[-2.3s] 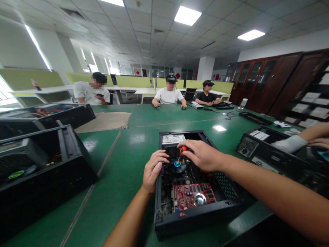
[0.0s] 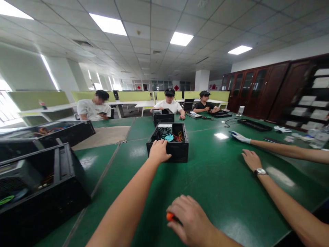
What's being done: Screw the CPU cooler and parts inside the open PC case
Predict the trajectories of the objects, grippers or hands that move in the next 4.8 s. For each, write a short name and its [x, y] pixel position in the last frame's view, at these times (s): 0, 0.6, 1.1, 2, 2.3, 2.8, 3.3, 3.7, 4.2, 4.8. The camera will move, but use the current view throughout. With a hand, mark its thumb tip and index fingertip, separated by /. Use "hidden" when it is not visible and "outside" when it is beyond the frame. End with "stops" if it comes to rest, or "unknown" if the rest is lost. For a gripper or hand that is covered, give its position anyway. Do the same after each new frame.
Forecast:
orange and black screwdriver: [170, 217] [196, 172] [177, 185] [152, 205] [149, 199] [250, 183] [214, 210] [179, 211] [187, 201] [183, 215]
open black PC case with teal fan: [169, 142] [169, 208] [169, 216] [159, 230] [159, 233] [161, 188] [164, 114] stops
left hand: [172, 155]/[170, 141] outside/[186, 244] outside outside outside [182, 233]/[184, 217] [165, 170]/[160, 178] [144, 177]/[145, 191] [141, 175]/[143, 189] [140, 175]/[142, 188]
right hand: [170, 226]/[168, 216] [200, 176]/[193, 168] [179, 187]/[172, 183] [153, 208]/[147, 205] [150, 208]/[143, 200] [239, 169]/[241, 169] [203, 197]/[205, 205] [180, 187]/[174, 200] [174, 216]/[172, 214] [171, 246]/[167, 237]

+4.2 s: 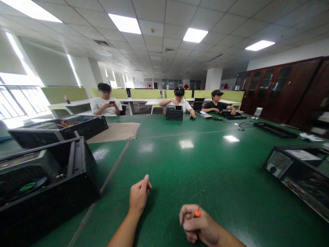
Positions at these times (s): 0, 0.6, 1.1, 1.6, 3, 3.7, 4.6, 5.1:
orange and black screwdriver: [198, 212] [193, 228] [189, 231] [191, 241] [204, 164] [205, 165] [184, 177] outside
open black PC case with red graphics card: [302, 176] [302, 176] [302, 176] [302, 176] [302, 176] [302, 176] [302, 176] [202, 210]
left hand: [148, 176]/[150, 190] [147, 175]/[149, 189] [151, 181]/[152, 196] [170, 167]/[172, 160] [136, 178]/[142, 187] [141, 176]/[145, 187] stops
right hand: [183, 228]/[180, 224] outside outside/[172, 240] outside/[175, 244] [205, 167]/[197, 161] [206, 168]/[198, 161] [184, 179]/[178, 173] outside/[295, 221]

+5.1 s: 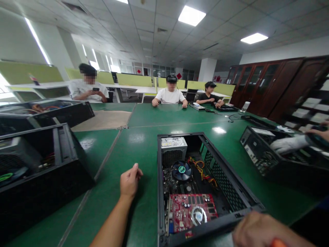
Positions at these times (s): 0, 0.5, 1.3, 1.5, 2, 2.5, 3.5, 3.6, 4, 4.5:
orange and black screwdriver: [278, 243] [171, 154] [178, 178] [181, 187] [188, 214] [277, 193] [204, 166] [204, 166] [204, 174] [186, 188]
open black PC case with red graphics card: [199, 189] [168, 131] [191, 104] stops
open black PC case with teal fan: [280, 156] [280, 156] [280, 156] [280, 156] [204, 135] [201, 191] stops
left hand: [138, 164]/[142, 176] [131, 166]/[138, 175] [136, 164]/[142, 171] [165, 154]/[165, 151] [196, 144]/[190, 143] [182, 201]/[201, 168] [161, 161]/[161, 156] [150, 165]/[151, 159] [149, 168]/[151, 164] [149, 169]/[151, 166]
right hand: [308, 201]/[282, 186] [160, 161]/[158, 157] [228, 155]/[218, 161] [218, 146]/[208, 141] [255, 148]/[255, 153] [287, 190]/[289, 179] [205, 168]/[198, 163] [205, 169]/[198, 164] [202, 179]/[204, 173] [193, 191]/[184, 188]

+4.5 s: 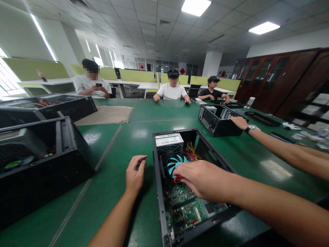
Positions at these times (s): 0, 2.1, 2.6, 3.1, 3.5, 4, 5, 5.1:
orange and black screwdriver: [177, 178] hidden [201, 226] [209, 194] [219, 152] [216, 165] [205, 162] [204, 163]
open black PC case with red graphics card: [220, 120] [220, 120] [220, 120] [197, 127] [200, 194] stops
left hand: [145, 160]/[147, 158] [142, 161]/[144, 157] [188, 147]/[188, 138] [199, 143]/[193, 140] [183, 194]/[181, 193] [182, 180]/[188, 165] [176, 158]/[177, 155] [170, 156]/[170, 161]

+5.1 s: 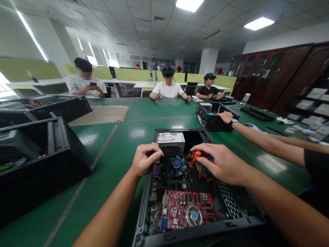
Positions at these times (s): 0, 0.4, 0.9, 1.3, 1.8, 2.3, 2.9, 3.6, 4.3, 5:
orange and black screwdriver: [195, 158] [194, 156] [190, 158] [167, 162] [312, 243] [156, 148] [165, 200] [196, 192] [184, 163] [175, 169]
open black PC case with red graphics card: [193, 189] [193, 189] [193, 189] [193, 189] [189, 189] [162, 130] [168, 98] stops
open black PC case with teal fan: [216, 117] [216, 117] [216, 117] [216, 117] [216, 117] [216, 117] [216, 117] [189, 138] hidden hidden
left hand: [163, 153]/[163, 158] [160, 151]/[160, 162] [158, 150]/[160, 162] [158, 151]/[159, 163] [134, 148]/[142, 148] [110, 152]/[122, 154] [154, 140]/[155, 136] [177, 153]/[172, 152] [150, 242]/outside [152, 242]/outside
right hand: [199, 158]/[190, 153] [198, 157]/[190, 151] [188, 163]/[187, 159] [170, 165]/[160, 162] [250, 198]/[231, 203] [137, 156]/[139, 146] [164, 208]/[157, 204] [198, 197]/[191, 181] [184, 165]/[177, 161] [175, 171]/[167, 170]

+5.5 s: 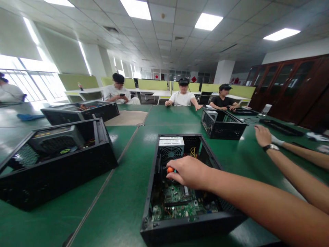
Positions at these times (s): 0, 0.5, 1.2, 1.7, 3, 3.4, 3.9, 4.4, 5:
orange and black screwdriver: [170, 170] [229, 153] [208, 200] hidden [215, 226] [265, 174] [228, 153] [224, 152] [204, 147]
open black PC case with red graphics card: [222, 124] [222, 124] [222, 124] [222, 124] [186, 149] [205, 174] [198, 179] stops
open black PC case with teal fan: [194, 160] [198, 149] [177, 100] stops
right hand: [167, 178]/[168, 172] [242, 149]/[233, 143] [213, 208]/[208, 198] unknown

